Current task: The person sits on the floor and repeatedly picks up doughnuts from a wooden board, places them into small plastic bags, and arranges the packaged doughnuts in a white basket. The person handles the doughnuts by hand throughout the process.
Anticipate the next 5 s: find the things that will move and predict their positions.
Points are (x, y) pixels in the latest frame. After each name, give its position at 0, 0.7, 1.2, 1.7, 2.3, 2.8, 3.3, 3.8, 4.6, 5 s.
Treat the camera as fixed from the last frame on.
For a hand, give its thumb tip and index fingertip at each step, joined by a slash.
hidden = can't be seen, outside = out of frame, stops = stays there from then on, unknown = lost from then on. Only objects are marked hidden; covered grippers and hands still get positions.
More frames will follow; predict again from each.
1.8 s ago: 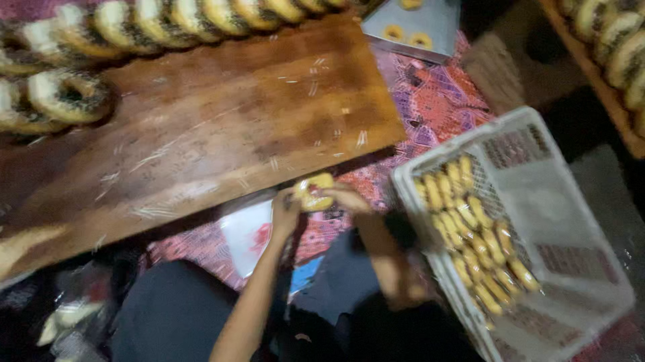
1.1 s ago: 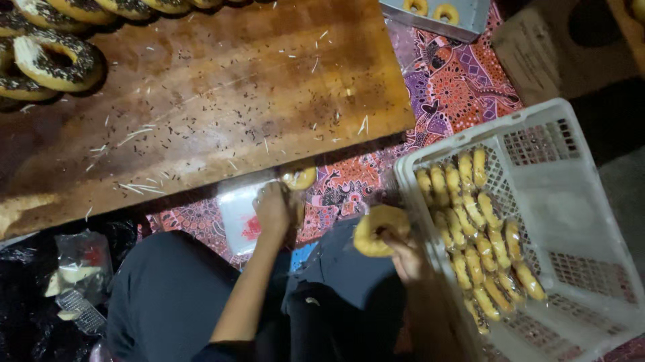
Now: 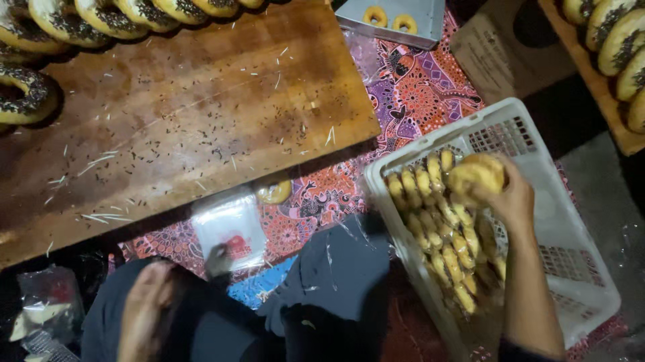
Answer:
doughnut with sprinkles and cheese: (20, 96) (20, 96) (20, 96) (50, 87) (154, 167) (190, 329) (208, 273) outside (179, 347) (164, 299)
clear plastic bag with red logo: (230, 235) (227, 228) (151, 272) (48, 310) (92, 284) (117, 320) (189, 277) outside (175, 359) (161, 302)
left hand: (166, 265)/(181, 268) (222, 238)/(211, 198) (130, 278)/(146, 257) (20, 321)/(46, 297) (66, 284)/(83, 262) (110, 311)/(119, 282) (202, 277)/(229, 255) (239, 337)/(259, 330) outside (149, 341)/(140, 336)
right hand: (469, 185)/(485, 161) (234, 217)/(226, 204) (185, 316)/(169, 295) (57, 127)/(82, 46) (150, 197)/(184, 124) (190, 353)/(247, 270) (222, 331)/(250, 282) (260, 355)/(241, 341) (202, 294)/(195, 288) (208, 292)/(209, 291)

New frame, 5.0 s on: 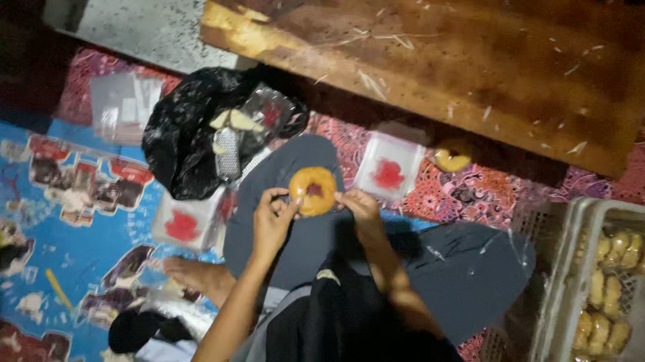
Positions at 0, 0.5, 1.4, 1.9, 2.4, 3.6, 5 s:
doughnut with sprinkles and cheese: (313, 190) (421, 168) (422, 163) (423, 161) (423, 161) (423, 161) hidden
doughnut with sprinkles and cheese: outside outside outside outside (344, 163) (383, 275) (456, 174)
clear plastic bag with red logo: (313, 190) (421, 168) (422, 163) (423, 161) (423, 161) (423, 161) hidden
clear plastic bag with red logo: (389, 168) (363, 177) (229, 145) (236, 168) (292, 131) (392, 276) (461, 173)
left hand: (301, 211)/(291, 205) (348, 180)/(351, 145) (216, 147)/(236, 145) (213, 163)/(234, 156) (262, 133)/(287, 120) (378, 257)/(388, 255) (419, 180)/(420, 171)
right hand: (336, 207)/(336, 207) (398, 161)/(405, 150) (304, 9)/outside (355, 94)/(408, 32) (342, 178)/(421, 104) (451, 235)/(455, 214) (456, 184)/(457, 166)

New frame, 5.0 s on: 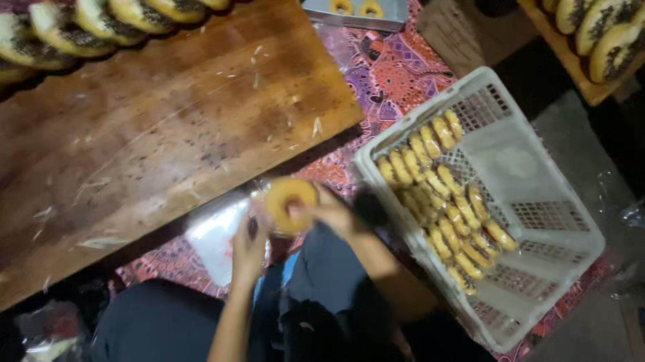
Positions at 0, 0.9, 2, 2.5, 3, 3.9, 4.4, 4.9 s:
doughnut with sprinkles and cheese: (291, 205) (472, 156) (476, 167) (479, 161) (485, 188) stops
doughnut with sprinkles and cheese: outside outside outside outside outside outside outside (91, 334)
clear plastic bag with red logo: (291, 205) (472, 156) (476, 167) (479, 160) (485, 188) stops
clear plastic bag with red logo: (222, 239) (222, 239) (222, 239) (222, 239) (232, 239) (17, 340) outside (51, 321)
left hand: (270, 224)/(268, 212) (213, 288)/(212, 274) (191, 310)/(192, 294) (196, 303)/(197, 286) (228, 258)/(203, 216) outside outside outside/(24, 321)
right hand: (298, 212)/(293, 189) (475, 162)/(487, 154) (486, 159)/(489, 151) (465, 168)/(473, 160) (243, 225)/(233, 213) outside (30, 219)/(17, 129) (95, 361)/(71, 279)

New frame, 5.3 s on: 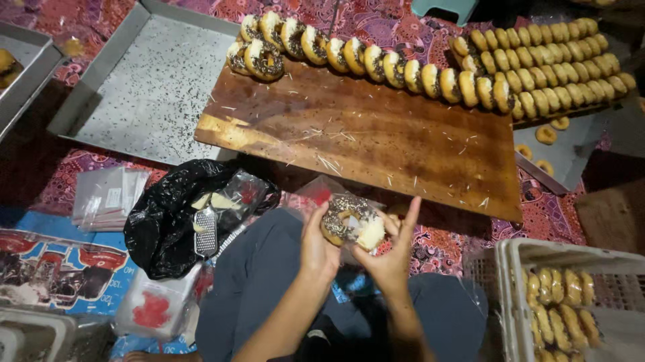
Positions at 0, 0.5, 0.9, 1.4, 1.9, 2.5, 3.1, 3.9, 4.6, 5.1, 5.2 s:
doughnut with sprinkles and cheese: (352, 222) (340, 224) (375, 274) (398, 313) (370, 296) (292, 243) (412, 220) stops
doughnut with sprinkles and cheese: (264, 60) (264, 60) (264, 60) (264, 60) (264, 60) (264, 60) (264, 60) (264, 60) (264, 60) (330, 211) (336, 221)
clear plastic bag with red logo: (326, 199) (339, 217) (374, 267) (398, 311) (370, 302) (292, 243) (412, 220) stops
clear plastic bag with red logo: (345, 225) (345, 225) (345, 225) (345, 225) (345, 225) (345, 225) (354, 228) (215, 215) (195, 214) (263, 195) (287, 199)
left hand: (325, 206)/(329, 199) (341, 221)/(353, 219) (360, 240)/(368, 232) (392, 284)/(396, 283) (359, 268)/(382, 257) (271, 266)/(268, 269) (342, 233)/(341, 200) (192, 206)/(209, 197) (168, 211)/(184, 199) (239, 192)/(260, 179) (262, 199)/(279, 188)
right hand: (353, 245)/(421, 198) (373, 245)/(403, 213) (399, 241)/(392, 253) (417, 284)/(416, 259) (377, 303)/(369, 282) (319, 259)/(316, 266) (383, 210)/(391, 204) (258, 155)/(282, 116) (299, 154)/(339, 117) (324, 224)/(375, 166) (336, 243)/(385, 188)

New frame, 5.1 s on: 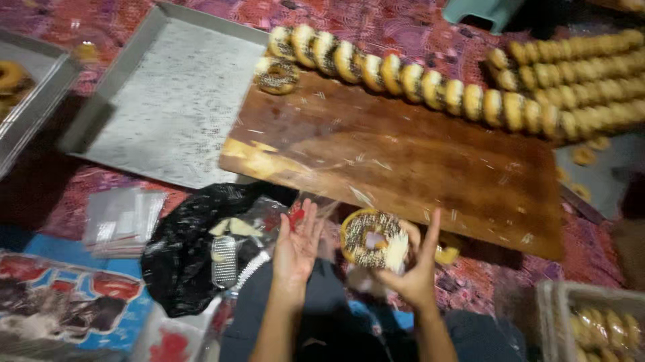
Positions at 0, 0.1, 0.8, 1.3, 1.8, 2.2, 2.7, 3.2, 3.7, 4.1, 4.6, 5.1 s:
doughnut with sprinkles and cheese: (374, 240) (381, 253) (399, 252) (430, 328) outside outside outside (308, 292) (319, 282) (463, 251) (455, 239) (455, 239)
clear plastic bag with red logo: (304, 218) (332, 226) (409, 255) (448, 333) outside outside outside (309, 293) (320, 282) (462, 250) (454, 239) (454, 239)
clear plastic bag with red logo: (380, 256) (380, 256) (380, 256) (380, 256) (380, 256) (380, 256) (380, 256) (380, 256) (380, 256) (380, 256) (377, 254) (365, 238)
left hand: (281, 214)/(302, 201) (307, 225)/(322, 212) (412, 258)/(418, 255) (423, 297)/(433, 298) (443, 344)/(453, 356) outside (410, 346)/(442, 334) (292, 308)/(292, 307) (297, 304)/(297, 298) (413, 253)/(408, 237) (355, 253)/(362, 223) (339, 238)/(327, 222)
right hand: (374, 259)/(435, 204) (386, 280)/(445, 228) (455, 297)/(513, 266) (466, 324)/(462, 304) outside/(476, 346) outside/(458, 360) outside/(404, 351) (336, 302)/(334, 299) (342, 298)/(345, 280) (464, 254)/(476, 248) (370, 238)/(368, 231) (364, 271)/(354, 237)

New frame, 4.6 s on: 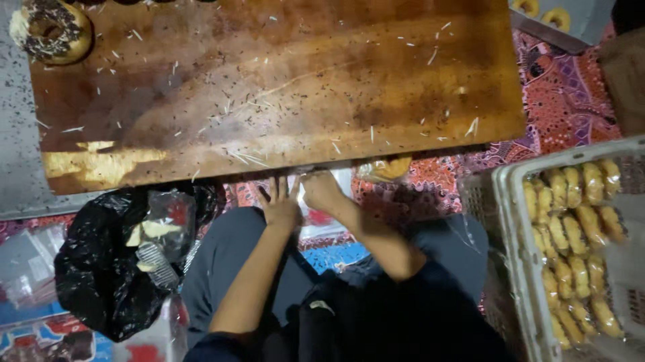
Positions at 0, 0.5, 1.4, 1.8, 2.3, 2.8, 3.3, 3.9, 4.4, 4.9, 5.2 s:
doughnut with sprinkles and cheese: (51, 31) (51, 31) (51, 31) (174, 156) (305, 274) (367, 282) outside outside outside outside (255, 330)
clear plastic bag with red logo: (322, 206) (266, 220) (129, 248) (163, 213) (283, 235) (364, 263) outside outside outside outside (257, 331)
left hand: (299, 211)/(297, 177) (239, 229)/(227, 209) (102, 257)/(115, 238) (139, 224)/(159, 207) (296, 237)/(306, 227) (349, 254)/(345, 225) outside/(375, 348) outside outside outside (219, 320)/(229, 302)
right hand: (308, 192)/(305, 185) (263, 268)/(245, 231) (225, 152)/(260, 75) (219, 178)/(235, 85) (308, 291)/(377, 227) (382, 293)/(383, 275) (396, 360)/(396, 346) outside/(429, 356) outside outside/(302, 346) (270, 293)/(258, 294)

